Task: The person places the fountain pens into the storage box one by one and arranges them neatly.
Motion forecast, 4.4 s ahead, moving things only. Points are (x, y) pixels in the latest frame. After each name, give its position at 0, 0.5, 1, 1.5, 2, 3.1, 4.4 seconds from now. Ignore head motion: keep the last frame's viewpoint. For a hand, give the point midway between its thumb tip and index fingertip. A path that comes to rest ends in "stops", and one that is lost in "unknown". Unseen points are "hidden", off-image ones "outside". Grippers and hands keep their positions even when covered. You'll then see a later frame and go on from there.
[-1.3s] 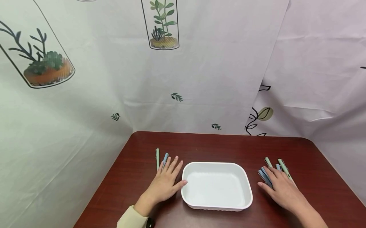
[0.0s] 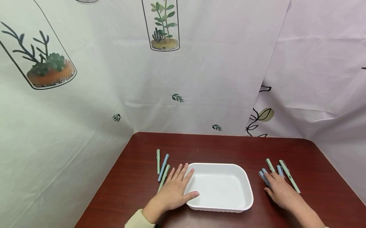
light blue fountain pen: (272, 189) (267, 189) (266, 187) (260, 182) (249, 183) (227, 184) (209, 185)
right hand: (264, 183) (262, 184) (261, 180) (257, 175) (246, 176) (224, 178) (207, 181)

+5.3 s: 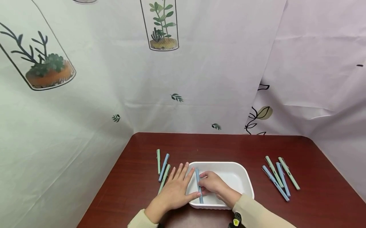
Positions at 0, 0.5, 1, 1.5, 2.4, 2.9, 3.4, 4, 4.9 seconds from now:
right hand: (197, 185) (194, 186) (198, 187) (202, 185) (231, 175) (255, 174) (265, 175) (271, 176) (273, 180)

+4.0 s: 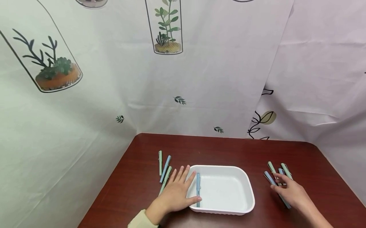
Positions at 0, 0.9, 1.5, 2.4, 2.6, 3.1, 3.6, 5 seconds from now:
light blue fountain pen: (277, 189) (277, 190) (275, 190) (267, 184) (264, 183) (256, 181) (249, 181) (231, 182)
right hand: (273, 181) (275, 185) (271, 186) (266, 180) (263, 178) (255, 177) (248, 176) (230, 178)

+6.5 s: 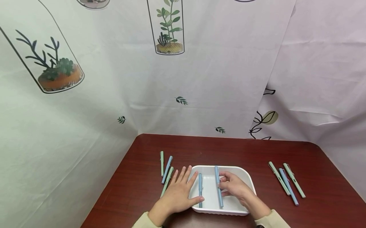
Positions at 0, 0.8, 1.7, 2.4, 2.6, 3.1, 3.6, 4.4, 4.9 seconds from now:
light blue fountain pen: (219, 186) (211, 189) (208, 190) stops
right hand: (216, 183) (209, 186) (206, 190) (207, 189) (209, 188) (217, 182) (231, 176) (252, 168) (261, 167)

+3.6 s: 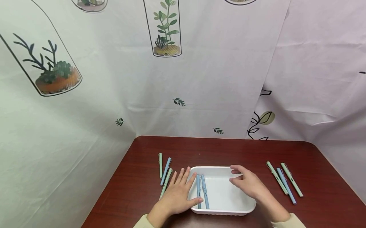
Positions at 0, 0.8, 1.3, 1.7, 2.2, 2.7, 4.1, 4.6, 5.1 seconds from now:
right hand: (229, 176) (250, 167) (259, 167) (265, 167) (271, 169) (273, 170) (271, 173) stops

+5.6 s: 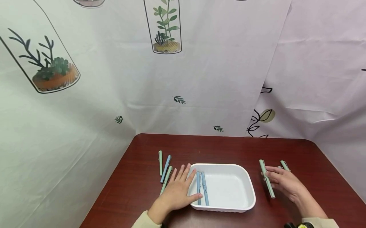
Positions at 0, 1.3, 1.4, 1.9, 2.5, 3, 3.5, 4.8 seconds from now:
pale green fountain pen: (267, 179) (251, 181) (250, 181) (245, 181) (240, 181) (235, 182) (229, 183) (217, 186)
right hand: (263, 173) (248, 174) (247, 174) (242, 174) (238, 174) (232, 175) (226, 177) (214, 182)

